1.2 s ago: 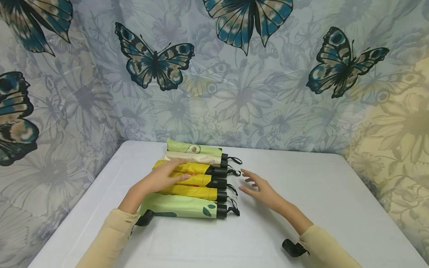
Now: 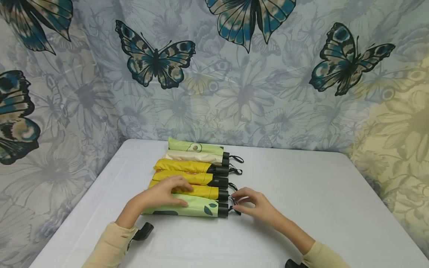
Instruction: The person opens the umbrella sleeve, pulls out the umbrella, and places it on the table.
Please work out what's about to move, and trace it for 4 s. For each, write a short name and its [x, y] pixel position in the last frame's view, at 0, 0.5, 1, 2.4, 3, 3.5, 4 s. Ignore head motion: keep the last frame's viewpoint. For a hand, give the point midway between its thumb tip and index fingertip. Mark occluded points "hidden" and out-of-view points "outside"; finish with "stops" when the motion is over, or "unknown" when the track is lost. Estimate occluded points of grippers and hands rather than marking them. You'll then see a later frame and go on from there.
black and yellow folded umbrella: [223, 211] [223, 211] [223, 211] [224, 212] [225, 212] [229, 211] [233, 210]
left hand: [197, 199] [196, 205] stops
right hand: [239, 203] [235, 207] [231, 209] [225, 212] [228, 212] [235, 209] [242, 208]

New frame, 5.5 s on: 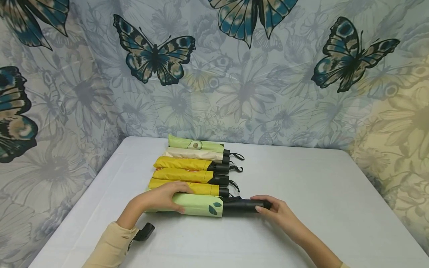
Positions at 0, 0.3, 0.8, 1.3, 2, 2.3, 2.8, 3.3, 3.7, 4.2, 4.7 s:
black and yellow folded umbrella: [243, 208] [243, 208] [244, 208] [244, 207] [246, 207] [248, 207] [252, 208] [255, 207] [262, 208] [266, 208] [271, 207]
left hand: [196, 205] [196, 205] [196, 205] [195, 204] [193, 203] [188, 203] [184, 203] [179, 201] stops
right hand: [259, 203] [260, 203] [262, 203] [263, 202] [264, 202] [267, 203] [271, 203] [284, 203] [297, 203] [305, 202] [316, 202]

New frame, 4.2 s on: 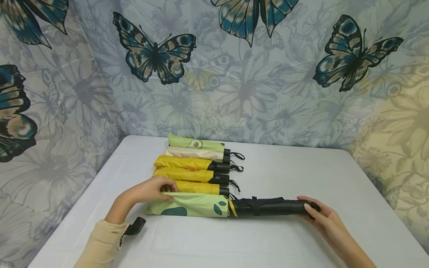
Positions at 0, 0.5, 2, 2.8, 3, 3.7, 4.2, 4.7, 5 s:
black and yellow folded umbrella: [267, 208] [272, 207] [293, 209] stops
left hand: [181, 201] [180, 200] [180, 198] [180, 198] [180, 198] [182, 193] [184, 183] stops
right hand: [306, 202] [318, 202] [340, 204] [339, 206] [341, 206] [340, 203] [336, 193] [320, 185] [307, 182]

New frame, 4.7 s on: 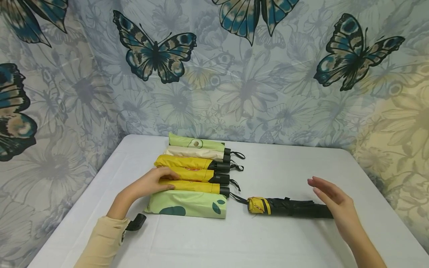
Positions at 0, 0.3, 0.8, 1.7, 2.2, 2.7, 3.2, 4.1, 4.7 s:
right hand: [321, 185] [308, 181] [286, 179] [255, 180] [245, 181] [237, 185] [233, 188] [227, 192] [226, 193]

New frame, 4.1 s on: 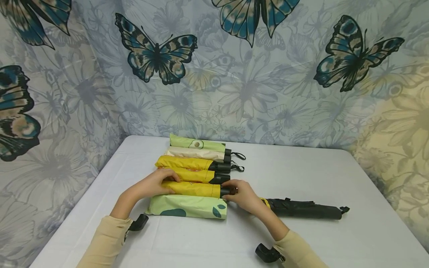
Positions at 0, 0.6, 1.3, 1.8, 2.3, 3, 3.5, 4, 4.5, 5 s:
yellow umbrella sleeve: [190, 188] [190, 189] [190, 188] [190, 187] [190, 187] [194, 188] [197, 188] [198, 188] [199, 188] [195, 188]
black and light green folded umbrella: [226, 192] [226, 192] [229, 189] [231, 187] [235, 186] [242, 186] [245, 186] [247, 186] [249, 186] [252, 187]
right hand: [228, 193] [227, 193] [233, 189] [240, 185] [248, 182] [259, 181] [265, 181] [267, 181] [270, 181] [280, 181]

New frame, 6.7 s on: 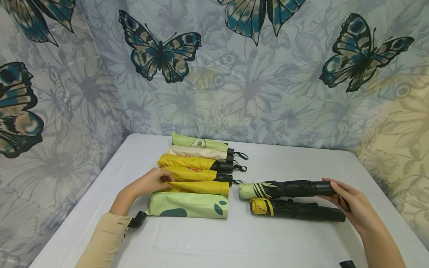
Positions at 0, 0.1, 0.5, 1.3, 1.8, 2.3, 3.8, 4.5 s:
black and light green folded umbrella: [287, 189] [289, 190] [295, 192] [294, 195] stops
left hand: [178, 188] [179, 188] [179, 188] [179, 189] [180, 189] [184, 183] [180, 172] [180, 175]

